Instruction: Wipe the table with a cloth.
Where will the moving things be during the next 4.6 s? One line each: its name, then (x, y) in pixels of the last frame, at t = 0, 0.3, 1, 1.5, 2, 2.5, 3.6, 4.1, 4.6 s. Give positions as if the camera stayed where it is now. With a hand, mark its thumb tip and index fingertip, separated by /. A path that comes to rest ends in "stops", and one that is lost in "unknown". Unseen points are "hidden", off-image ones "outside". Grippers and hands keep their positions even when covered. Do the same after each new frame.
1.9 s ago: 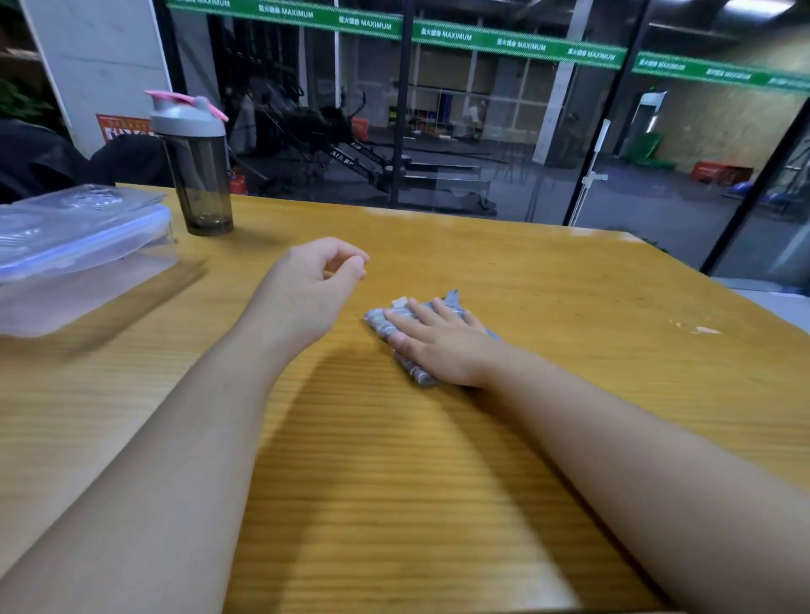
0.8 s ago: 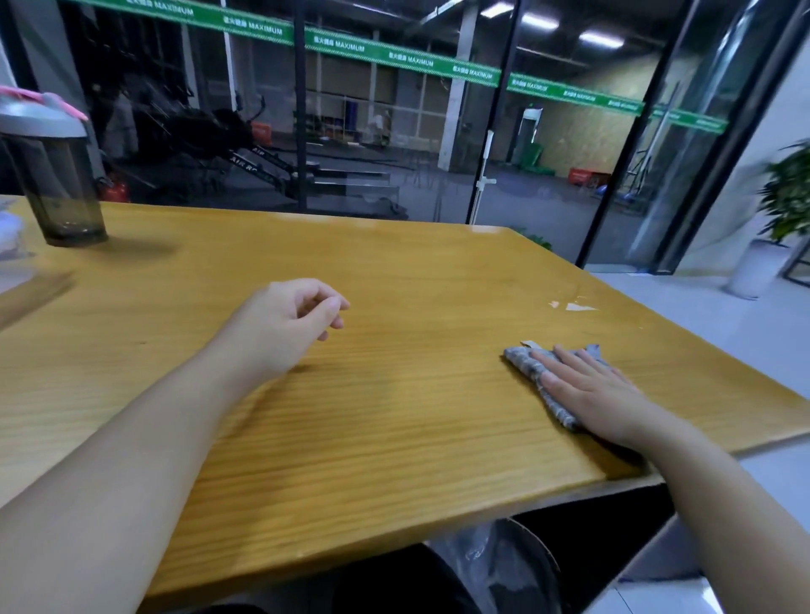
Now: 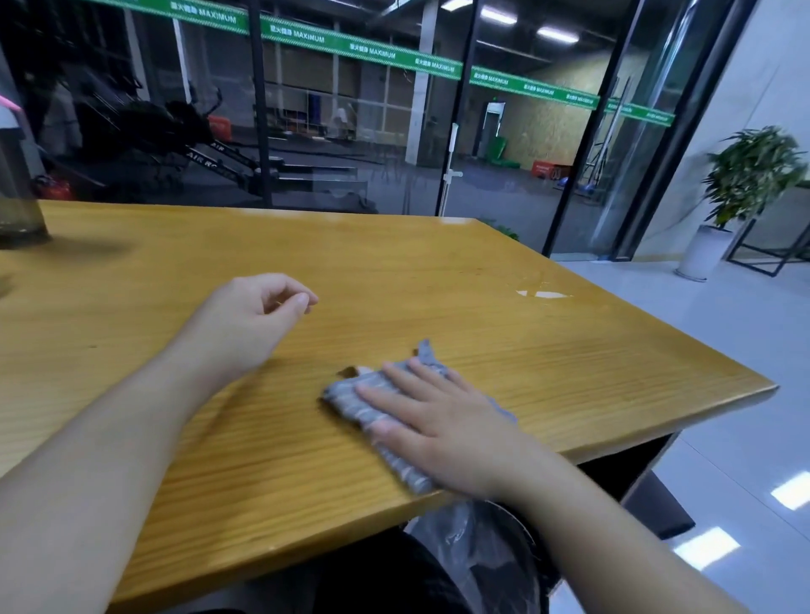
gray striped cloth: (405, 411) (544, 381) (324, 389) (431, 290) (335, 297) (362, 287) (207, 298) (186, 388) (310, 416)
left hand: (306, 295)/(324, 304) (323, 312)/(339, 325) (282, 284)/(300, 293) (265, 282)/(280, 296) (245, 272)/(260, 281) (226, 276)/(241, 280) (135, 262)/(143, 255) (158, 255)/(174, 254) (255, 272)/(273, 263)
right hand: (373, 420)/(353, 377) (525, 376)/(512, 346) (293, 400)/(274, 363) (416, 282)/(417, 272) (317, 298)/(309, 281) (357, 281)/(347, 267) (168, 300)/(157, 283) (146, 408)/(112, 381) (270, 441)/(239, 396)

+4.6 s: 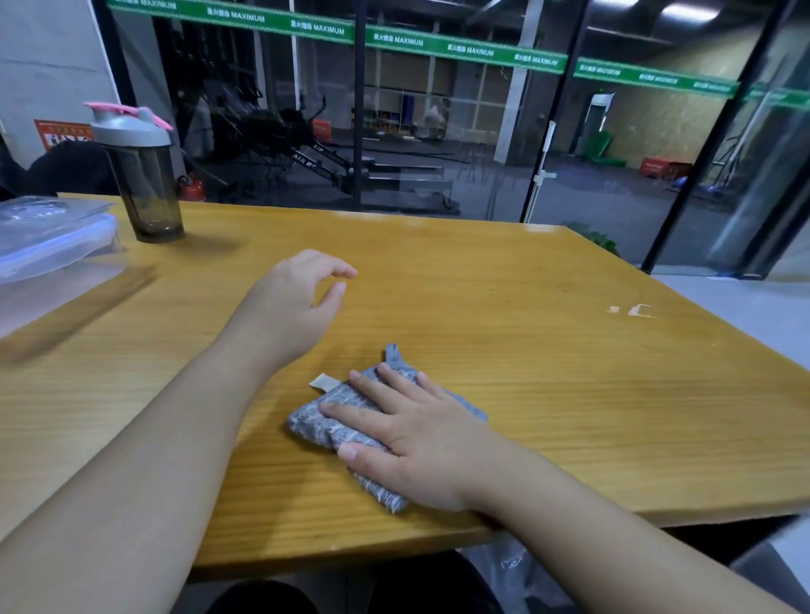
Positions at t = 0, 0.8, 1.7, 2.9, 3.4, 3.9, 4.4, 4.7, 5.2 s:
gray striped cloth: (377, 424) (676, 389) (709, 406) (691, 376) (750, 347) (593, 306) (562, 335) (660, 324) (659, 297)
left hand: (340, 281)/(357, 273) (573, 328)/(570, 332) (587, 355)/(596, 358) (565, 345)/(579, 349) (558, 345)/(570, 349) (552, 335)/(562, 337) (547, 332)/(556, 336) (537, 325)/(550, 326) (525, 329)/(534, 326)
right hand: (339, 443)/(316, 395) (656, 380)/(649, 352) (694, 399)/(678, 367) (667, 366)/(662, 346) (737, 325)/(759, 343) (591, 296)/(587, 295) (550, 334)/(540, 311) (657, 317)/(655, 320) (666, 290)/(668, 296)

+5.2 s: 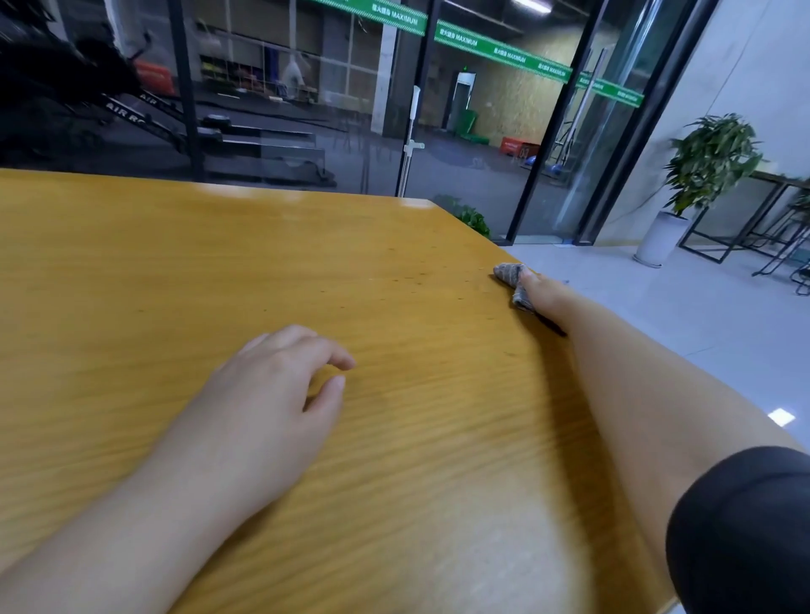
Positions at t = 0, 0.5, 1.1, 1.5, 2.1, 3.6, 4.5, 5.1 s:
gray striped cloth: (523, 284) (449, 264) (384, 340) (493, 292) (501, 283) (316, 303) (484, 287) (486, 273)
left hand: (343, 371)/(360, 362) (325, 366)/(342, 360) (322, 353)/(338, 340) (328, 344)/(345, 332) (317, 363)/(338, 350) (307, 349)/(324, 326) (282, 346)/(303, 317) (305, 356)/(327, 332)
right hand: (530, 276)/(532, 280) (440, 246)/(452, 253) (370, 346)/(347, 314) (486, 282)/(489, 276) (491, 285)/(493, 284) (319, 321)/(302, 292) (496, 269)/(482, 294) (488, 271)/(484, 262)

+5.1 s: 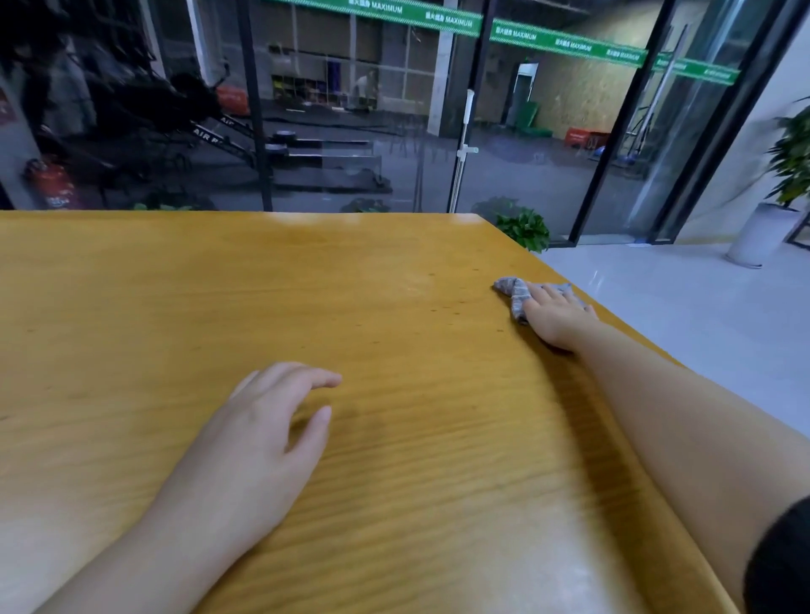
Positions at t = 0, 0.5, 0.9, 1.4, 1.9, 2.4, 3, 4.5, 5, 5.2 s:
gray striped cloth: (532, 299) (492, 266) (380, 278) (317, 366) (452, 303) (333, 308) (478, 304) (307, 320) (332, 428) (395, 388)
left hand: (331, 407)/(353, 383) (329, 395)/(345, 376) (325, 389)/(344, 361) (282, 378)/(300, 347) (291, 381)/(307, 348) (296, 378)/(314, 346) (313, 382)/(333, 353) (283, 372)/(312, 337) (285, 380)/(317, 341) (280, 359)/(307, 324)
right hand: (533, 298)/(530, 286) (496, 269)/(497, 271) (382, 285)/(380, 284) (296, 386)/(281, 346) (447, 304)/(455, 286) (319, 316)/(323, 293) (477, 304)/(481, 295) (304, 331)/(302, 300) (330, 437)/(313, 405) (422, 354)/(429, 407)

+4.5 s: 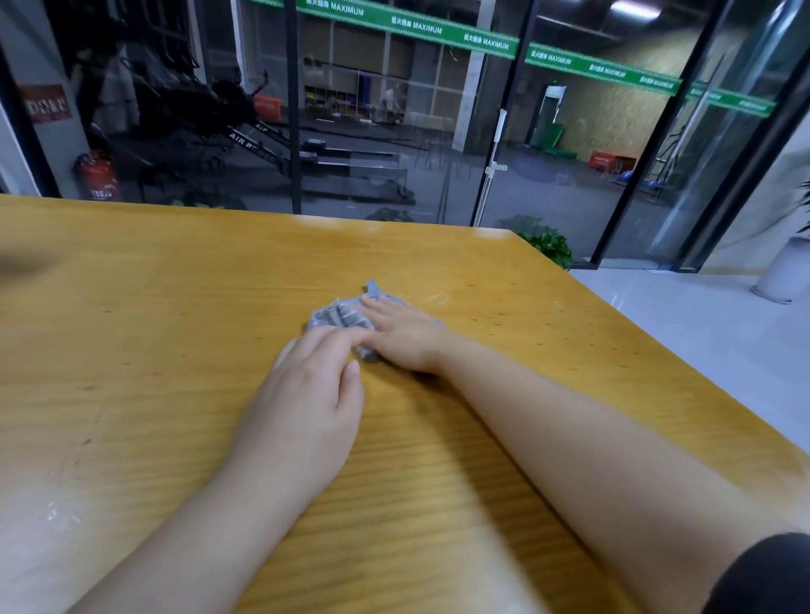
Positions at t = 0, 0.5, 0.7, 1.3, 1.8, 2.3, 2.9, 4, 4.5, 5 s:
gray striped cloth: (356, 320) (387, 422) (455, 387) (555, 345) (541, 303) (327, 314) (350, 373) (344, 351) (527, 371) (707, 433)
left hand: (353, 364)/(377, 334) (362, 370)/(387, 337) (359, 350)/(384, 319) (323, 383)/(335, 325) (296, 401)/(324, 318) (283, 356)/(277, 302) (251, 351)/(257, 300) (308, 372)/(314, 329) (354, 446)/(376, 360) (401, 551)/(433, 415)
right hand: (354, 330)/(350, 301) (388, 430)/(368, 400) (481, 357)/(488, 408) (534, 337)/(544, 328) (533, 291)/(543, 293) (306, 322)/(309, 296) (359, 325)/(379, 365) (322, 361)/(328, 315) (532, 380)/(542, 350) (704, 454)/(728, 419)

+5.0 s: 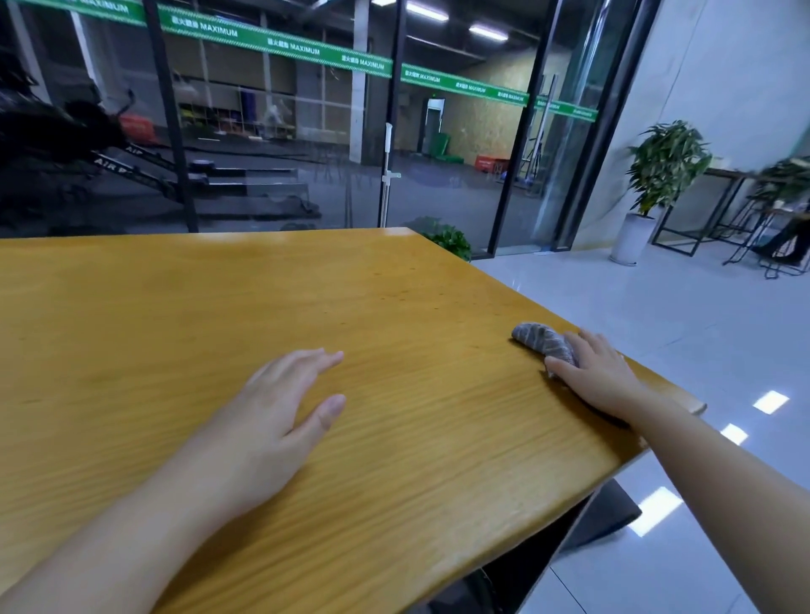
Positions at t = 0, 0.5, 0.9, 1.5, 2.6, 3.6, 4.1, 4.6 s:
gray striped cloth: (551, 346) (545, 325) (584, 351) (430, 400) (403, 361) (344, 375) (332, 338) (375, 327)
left hand: (337, 410)/(351, 349) (328, 396)/(341, 354) (339, 410)/(355, 355) (345, 402)/(354, 350) (341, 393)/(337, 339) (304, 384)/(327, 343) (286, 400)/(333, 344) (315, 380)/(345, 327)
right hand: (549, 359)/(563, 334) (539, 335)/(548, 326) (578, 359)/(587, 353) (428, 429)/(425, 386) (415, 319)/(412, 360) (368, 353)/(387, 342) (375, 308)/(369, 323) (365, 318)/(365, 305)

